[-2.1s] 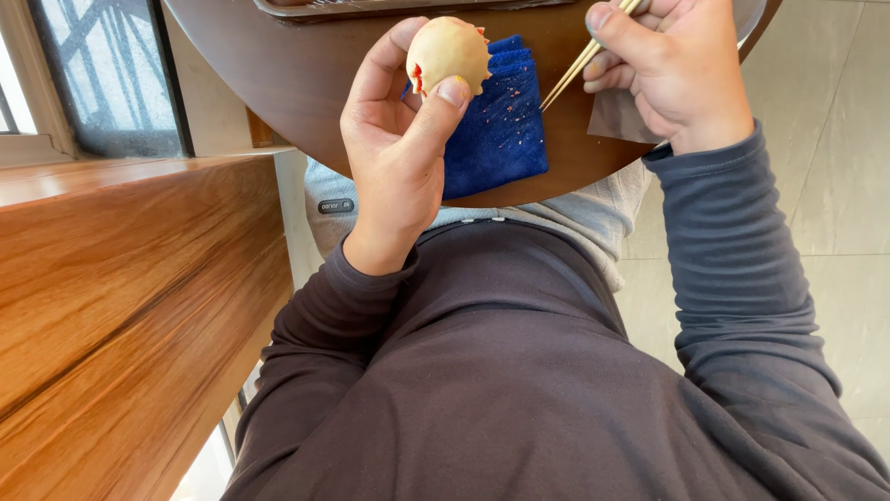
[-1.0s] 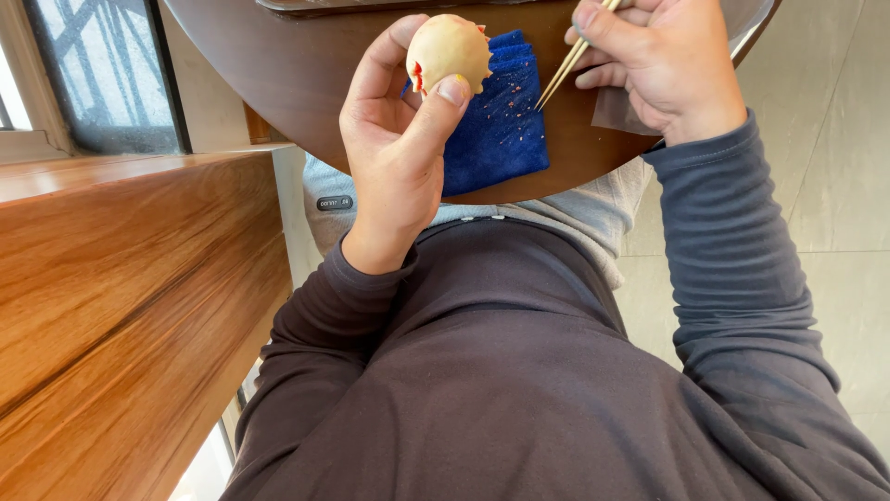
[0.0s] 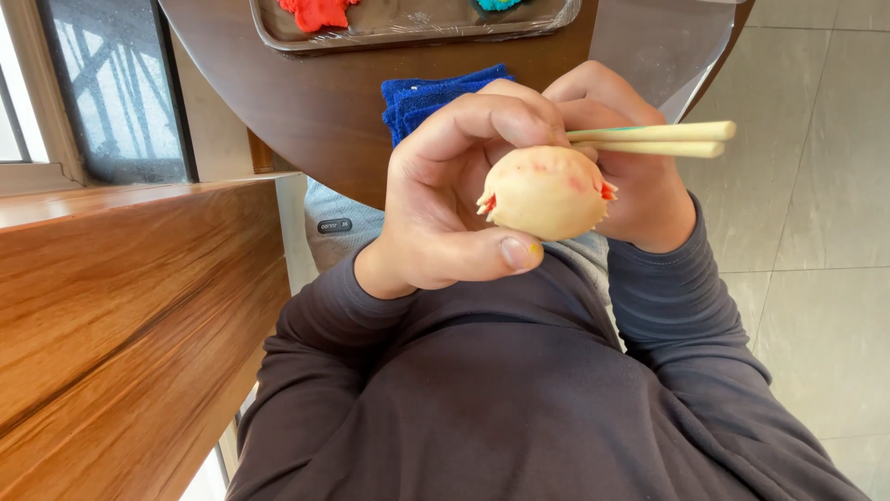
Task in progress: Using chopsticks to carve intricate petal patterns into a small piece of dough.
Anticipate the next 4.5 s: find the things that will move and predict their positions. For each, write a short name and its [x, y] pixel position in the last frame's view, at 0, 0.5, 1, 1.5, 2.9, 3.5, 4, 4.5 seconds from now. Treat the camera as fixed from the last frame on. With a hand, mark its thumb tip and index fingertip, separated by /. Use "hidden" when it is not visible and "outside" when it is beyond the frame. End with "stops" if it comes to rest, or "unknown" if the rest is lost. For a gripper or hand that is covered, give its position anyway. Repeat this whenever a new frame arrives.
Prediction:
cream dough ball with red filling: [547, 192] [542, 180] [550, 185] [550, 178] [394, 91] [413, 90] [467, 58] [552, 63]
pair of wooden chopsticks: [605, 141] [598, 128] [605, 103] [604, 136] hidden hidden [700, 52] [693, 182]
left hand: [530, 246]/[537, 136] [534, 236]/[527, 129] [542, 244]/[534, 135] [543, 233]/[535, 128] [397, 113]/[375, 66] [416, 111]/[405, 67] [487, 91]/[438, 35] [567, 85]/[530, 38]
right hand: [530, 160]/[531, 129] [524, 166]/[529, 143] [521, 144]/[519, 115] [520, 151]/[525, 134] unknown

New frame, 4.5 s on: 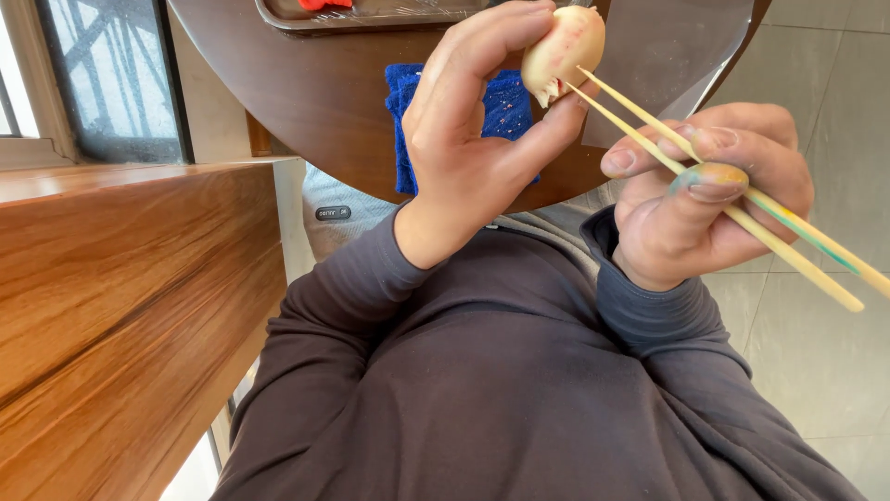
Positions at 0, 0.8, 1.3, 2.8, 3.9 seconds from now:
cream dough ball with red filling: [565, 52] [566, 70] [567, 73] [571, 81] [572, 83]
pair of wooden chopsticks: [706, 181] [695, 187] [696, 188] [705, 195] [712, 200]
left hand: [578, 75]/[543, 23] [570, 91]/[544, 40] [570, 93]/[548, 42] [576, 102]/[549, 53] [587, 102]/[552, 59]
right hand: [727, 174]/[707, 143] [706, 192]/[694, 152] [708, 192]/[696, 153] [717, 199]/[701, 159] [731, 203]/[717, 165]

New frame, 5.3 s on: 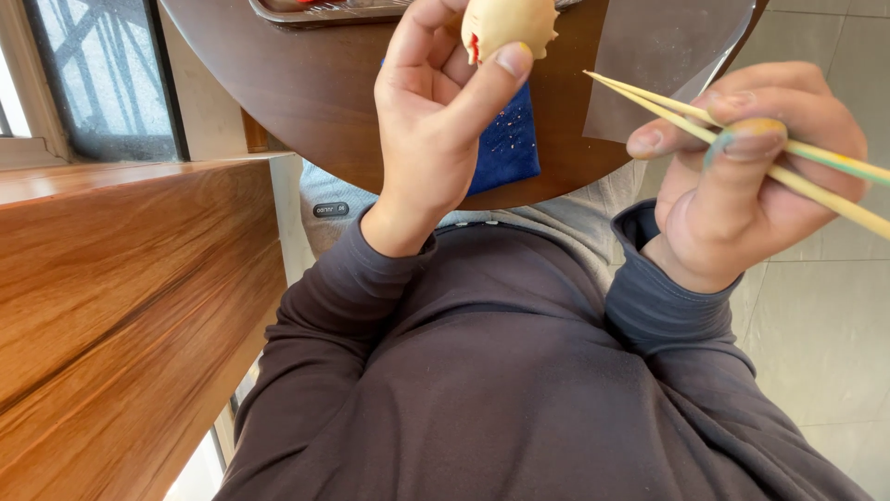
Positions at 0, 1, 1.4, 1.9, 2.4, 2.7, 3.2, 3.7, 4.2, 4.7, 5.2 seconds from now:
cream dough ball with red filling: [509, 25] [538, 40] [536, 46] [534, 49] [533, 50] [533, 51] [532, 55] [534, 61] [536, 63] [537, 65] [543, 67]
pair of wooden chopsticks: [737, 145] [725, 163] [705, 175] [693, 188] [690, 191] [690, 188] [690, 189] [695, 193] [698, 192] stops
left hand: [518, 52]/[486, 10] [566, 70]/[515, 18] [573, 69]/[510, 31] [576, 70]/[506, 36] [574, 70]/[507, 40] [575, 70]/[505, 40] [575, 74]/[501, 45] [577, 81]/[503, 53] [580, 83]/[505, 54] [581, 85]/[506, 56] [584, 87]/[514, 58]
right hand: [763, 121]/[727, 107] [744, 127]/[703, 125] [712, 138]/[689, 134] [693, 152]/[681, 139] [687, 156]/[676, 138] [686, 154]/[675, 136] [687, 148]/[678, 136] [693, 154]/[677, 141] [696, 151]/[665, 145] [696, 151]/[666, 142] [707, 145]/[672, 141]

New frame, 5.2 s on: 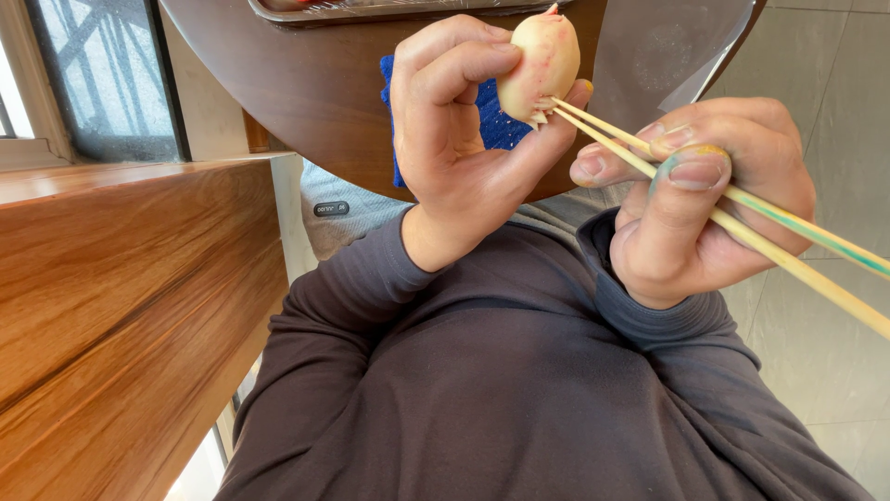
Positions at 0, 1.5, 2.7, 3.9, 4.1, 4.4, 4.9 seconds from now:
cream dough ball with red filling: [540, 67] [538, 64] [512, 52] [403, 72] [413, 73] [418, 77] [426, 77]
pair of wooden chopsticks: [702, 192] [690, 209] [732, 185] [614, 43] [607, 52] [612, 46] [633, 63]
left hand: [581, 86]/[510, 57] [581, 86]/[506, 55] [549, 75]/[479, 31] [433, 93]/[373, 56] [442, 94]/[383, 54] [447, 98]/[388, 59] [456, 100]/[400, 57]
right hand: [704, 144]/[669, 140] [685, 180]/[649, 159] [773, 170]/[733, 147] [585, 25]/[587, 37] [577, 44]/[573, 56] [587, 37]/[583, 49] [593, 61]/[600, 61]

